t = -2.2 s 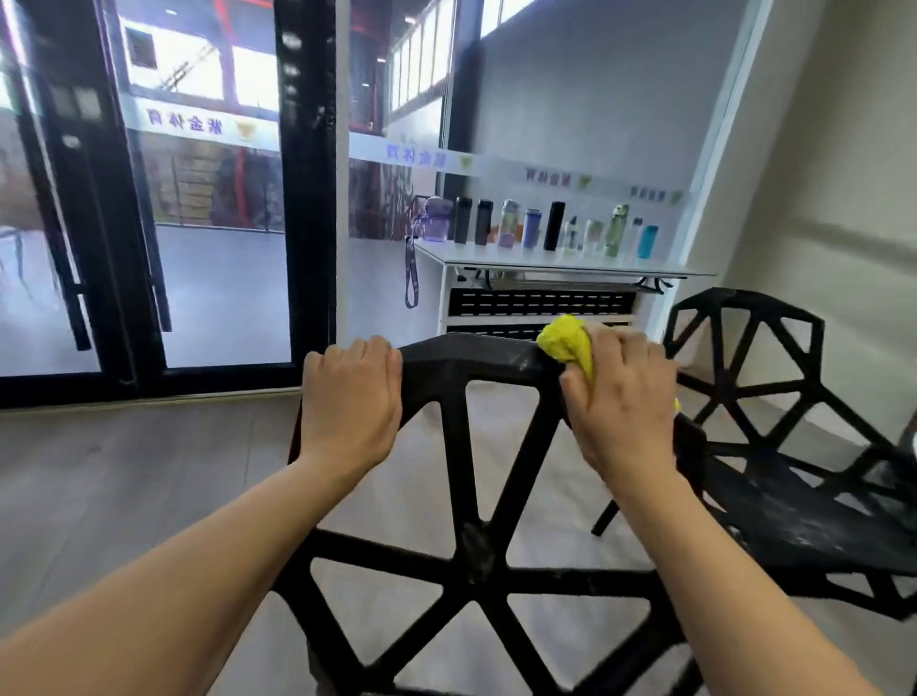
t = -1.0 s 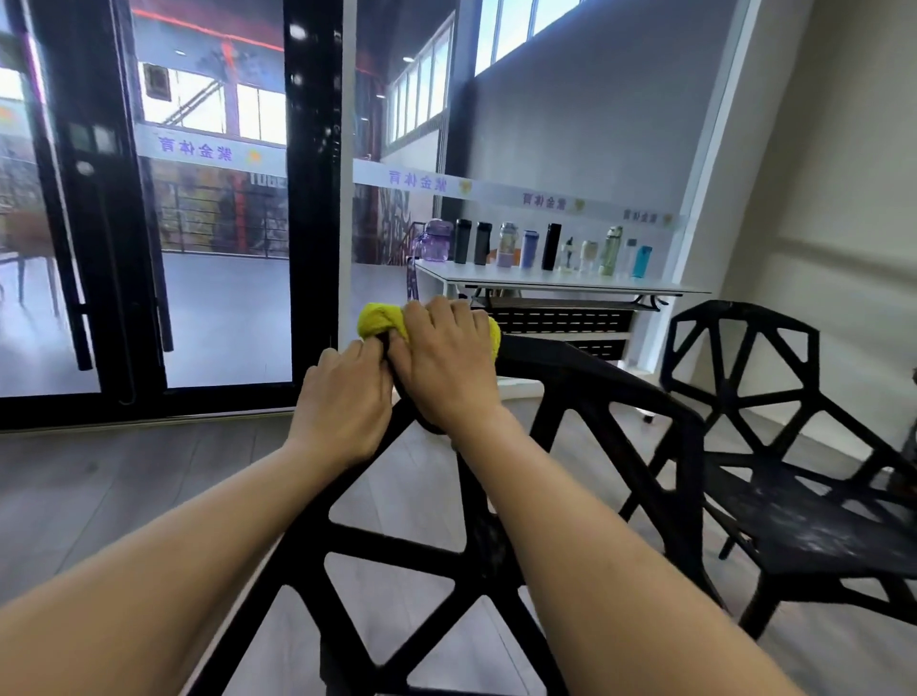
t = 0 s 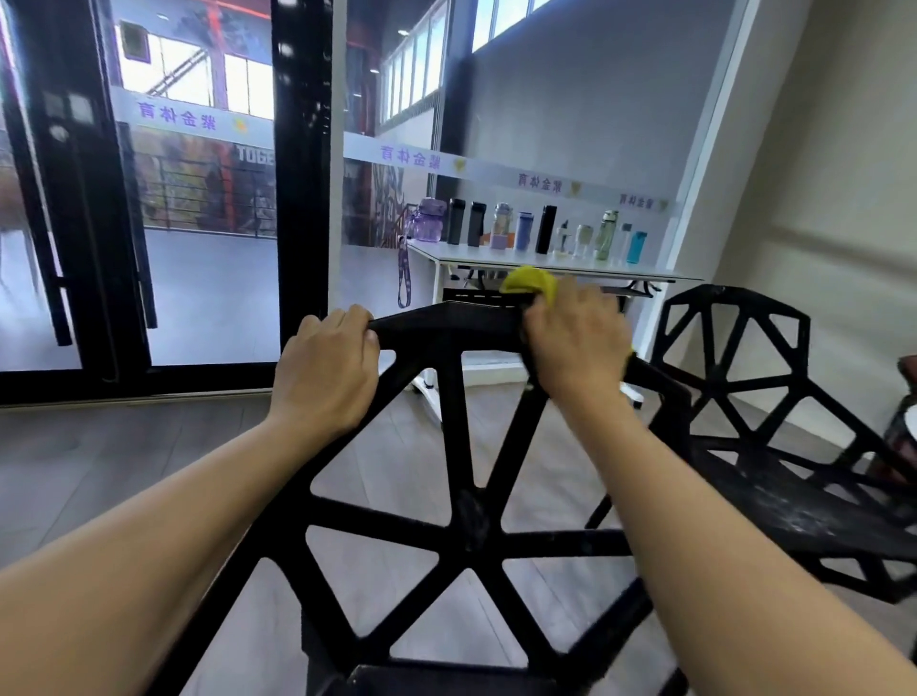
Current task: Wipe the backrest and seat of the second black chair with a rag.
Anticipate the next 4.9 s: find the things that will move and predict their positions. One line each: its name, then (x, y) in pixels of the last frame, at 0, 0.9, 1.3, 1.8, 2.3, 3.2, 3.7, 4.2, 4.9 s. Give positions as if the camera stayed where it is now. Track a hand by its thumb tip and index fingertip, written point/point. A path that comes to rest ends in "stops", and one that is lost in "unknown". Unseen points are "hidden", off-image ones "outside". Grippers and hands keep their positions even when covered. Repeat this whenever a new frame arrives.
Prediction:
yellow cleaning rag: (547, 294) (591, 309) (590, 325) (303, 399) (357, 418) (379, 438) (438, 347) (481, 533) (536, 394)
left hand: (365, 326)/(363, 333) (369, 325)/(365, 331) (275, 470)/(295, 470) (271, 485)/(283, 500) (269, 482)/(293, 463) (267, 486)/(291, 467) (322, 504)/(341, 444) (398, 513)/(400, 515) (394, 512)/(398, 510)
right hand: (545, 302)/(563, 308) (598, 312)/(622, 319) (579, 326)/(601, 315) (288, 433)/(281, 398) (338, 456)/(339, 410) (367, 478)/(365, 422) (441, 388)/(437, 339) (479, 575)/(465, 526) (544, 431)/(530, 380)

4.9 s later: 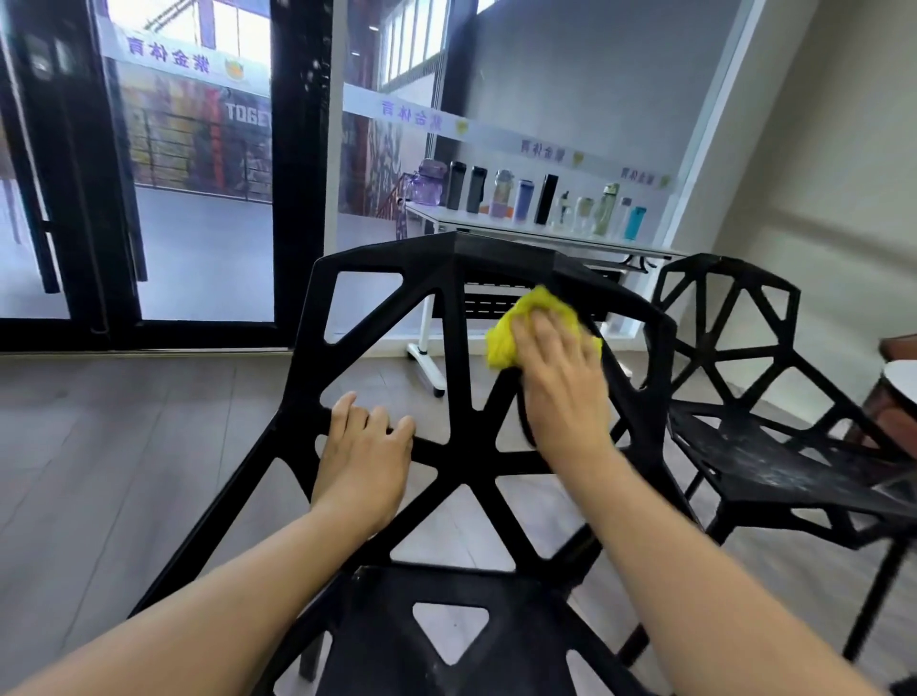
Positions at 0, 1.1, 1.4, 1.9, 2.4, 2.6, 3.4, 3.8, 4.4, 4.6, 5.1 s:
yellow cleaning rag: (537, 329) (505, 398) (502, 407) (614, 383) (590, 349) (615, 388) (608, 452) (502, 436) (501, 406) (485, 446) (490, 453)
left hand: (395, 439)/(399, 438) (401, 447)/(398, 438) (456, 446)/(444, 451) (452, 438)/(444, 452) (447, 440)/(441, 451) stops
right hand: (544, 365)/(532, 315) (496, 437)/(496, 386) (517, 440)/(500, 397) (596, 421)/(588, 377) (572, 374)/(562, 328) (592, 409)/(586, 364) (599, 493)/(624, 444) (502, 476)/(503, 421) (491, 412)/(480, 389) (486, 465)/(475, 439) (486, 484)/(492, 436)

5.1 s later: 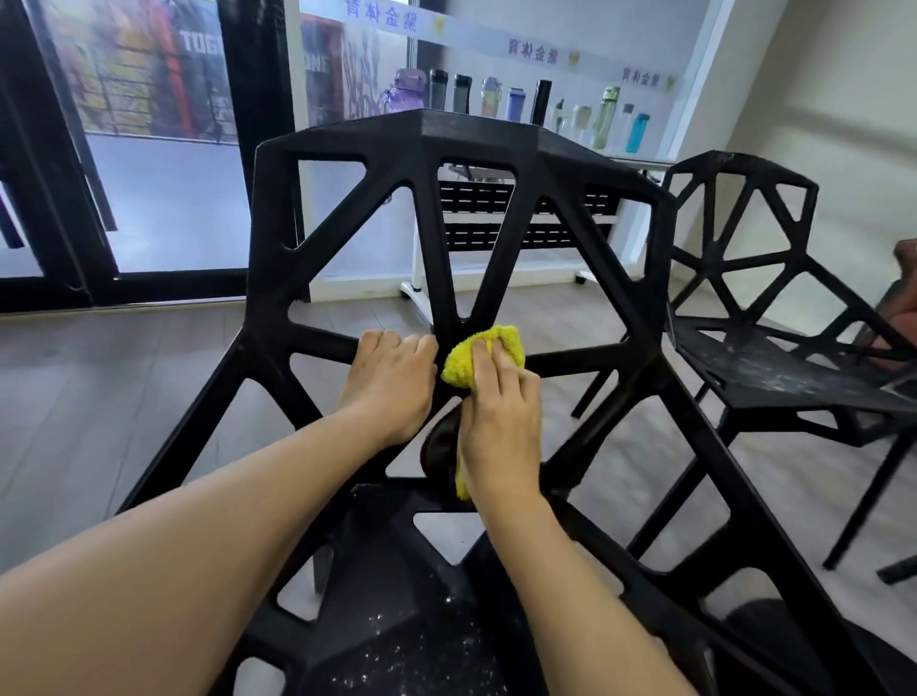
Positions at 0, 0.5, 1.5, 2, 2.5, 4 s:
yellow cleaning rag: (481, 366) (475, 379) (442, 414) (374, 451) (279, 390) (380, 479)
left hand: (432, 357)/(426, 365) (352, 407)/(371, 362) (225, 397)/(234, 384) stops
right hand: (479, 398)/(483, 347) (465, 418)/(474, 349) (453, 424)/(449, 379) (381, 429)/(378, 391) (270, 376)/(267, 345) (385, 448)/(394, 424)

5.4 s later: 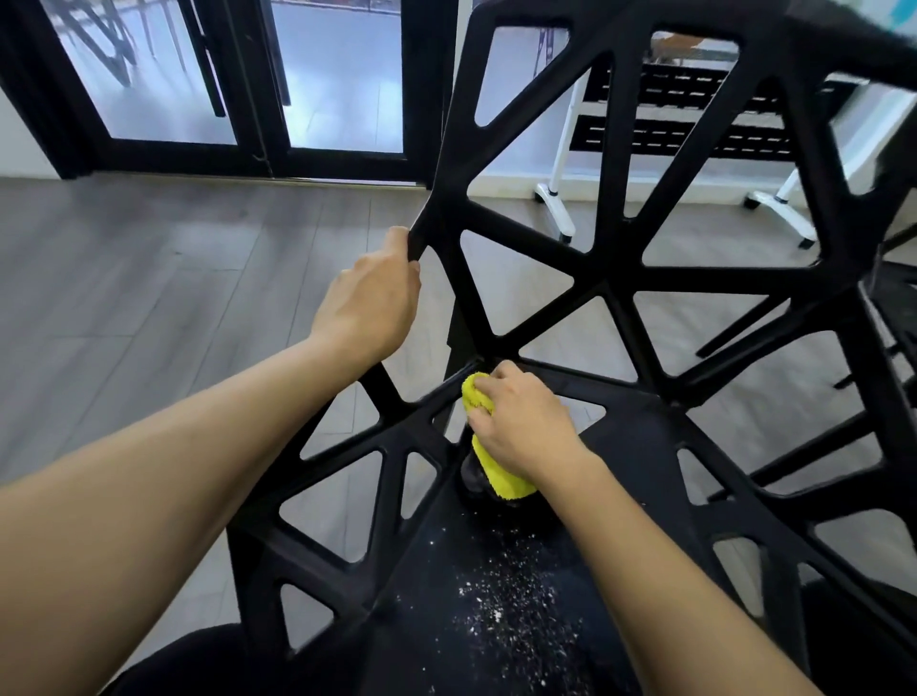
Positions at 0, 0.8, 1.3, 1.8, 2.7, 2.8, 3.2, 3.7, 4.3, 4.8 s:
yellow cleaning rag: (494, 435) (525, 418) (652, 439) (647, 443) (573, 483) (490, 516) (662, 533) (461, 629) (437, 625) (425, 562)
left hand: (410, 258)/(409, 250) (409, 255)/(405, 246) (395, 273)/(406, 220) (442, 417)/(451, 380) (441, 404)/(440, 398) (432, 409)/(437, 402) (425, 414)/(433, 406) (411, 443)/(419, 411) (350, 562)/(375, 521) (300, 408)/(322, 382)
right hand: (475, 400)/(480, 395) (514, 374)/(511, 366) (648, 405)/(649, 396) (622, 422)/(644, 398) (552, 459)/(552, 440) (466, 483)/(464, 456) (646, 507)/(640, 485) (432, 597)/(440, 561) (406, 597)/(418, 558) (413, 538)/(405, 534)

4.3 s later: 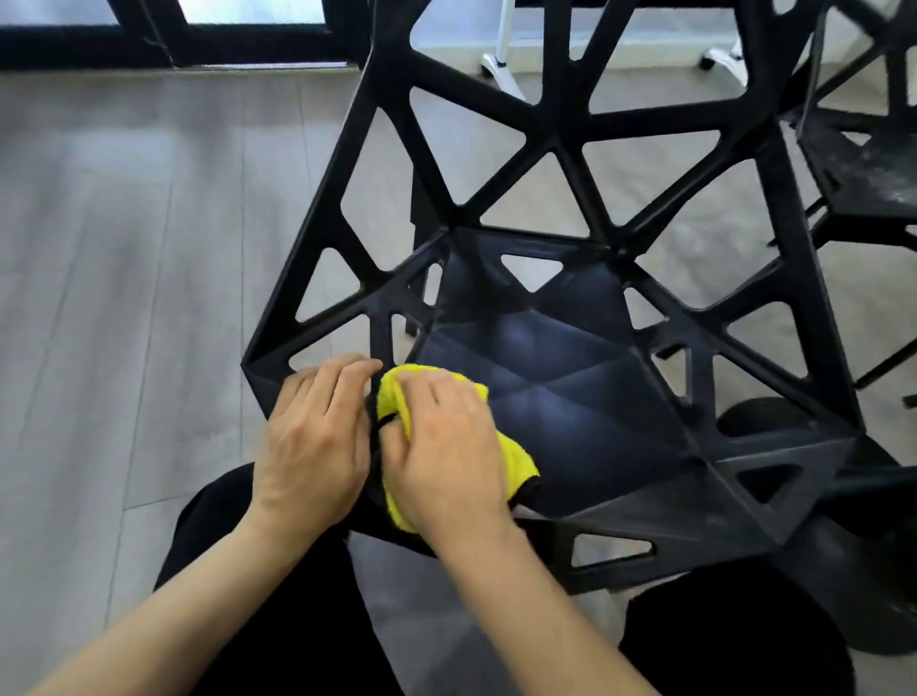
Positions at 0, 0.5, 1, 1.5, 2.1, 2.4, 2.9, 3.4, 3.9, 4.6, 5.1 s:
yellow cleaning rag: (433, 438) (417, 398) (395, 329) (453, 273) (355, 353) (332, 373) (343, 418) (428, 425) (472, 439) (331, 400) (575, 350)
left hand: (354, 397)/(369, 367) (281, 277)/(296, 254) (280, 276)/(298, 261) (281, 267)/(301, 251) (269, 262)/(316, 247) (292, 264)/(318, 248) (286, 260)/(314, 239) (282, 263)/(310, 248) (283, 265)/(310, 253) (285, 272)/(318, 284) (450, 359)/(447, 314)
right hand: (405, 419)/(411, 395) (403, 381)/(396, 378) (387, 304)/(382, 281) (437, 252)/(441, 246) (327, 350)/(314, 330) (291, 358)/(281, 338) (333, 414)/(322, 372) (428, 406)/(437, 377) (475, 432)/(482, 385) (321, 397)/(324, 351) (571, 348)/(596, 320)

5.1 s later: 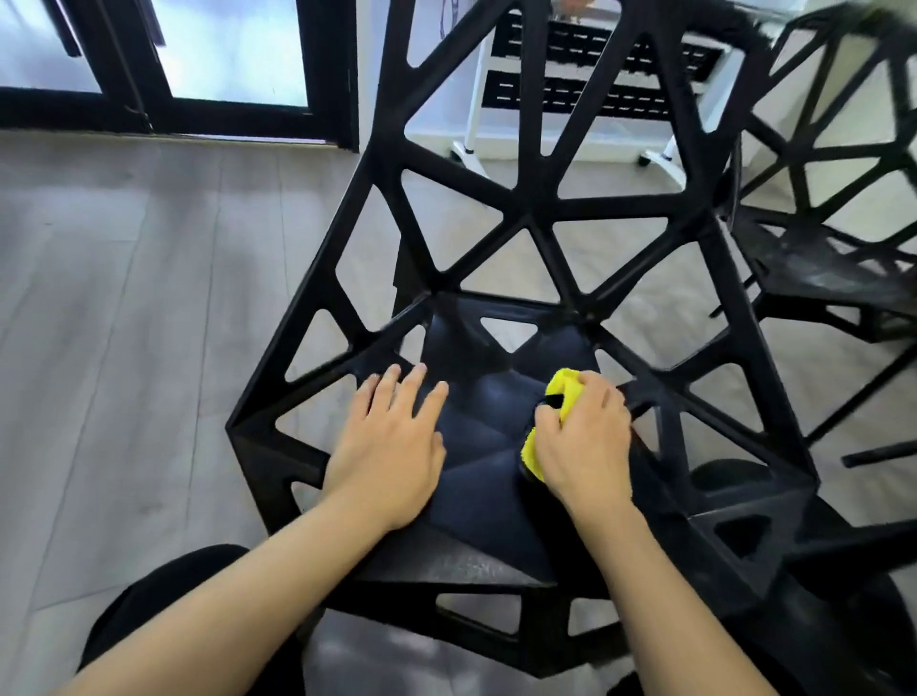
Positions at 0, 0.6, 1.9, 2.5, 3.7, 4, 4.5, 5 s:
yellow cleaning rag: (556, 419) (485, 329) (543, 321) (550, 363) (480, 487) (636, 492) (603, 395) (593, 309)
left hand: (434, 430)/(431, 383) (407, 386)/(392, 351) (400, 384)/(384, 352) (403, 382)/(384, 348) (391, 385)/(381, 354) (460, 392)/(453, 375) (523, 350)/(515, 326) (520, 349)/(515, 316)
right hand: (552, 417)/(574, 390) (477, 324)/(474, 303) (546, 315)/(548, 304) (544, 360)/(536, 344) (472, 494)/(469, 449) (637, 485)/(640, 446) (579, 395)/(574, 377) (557, 282)/(558, 270)

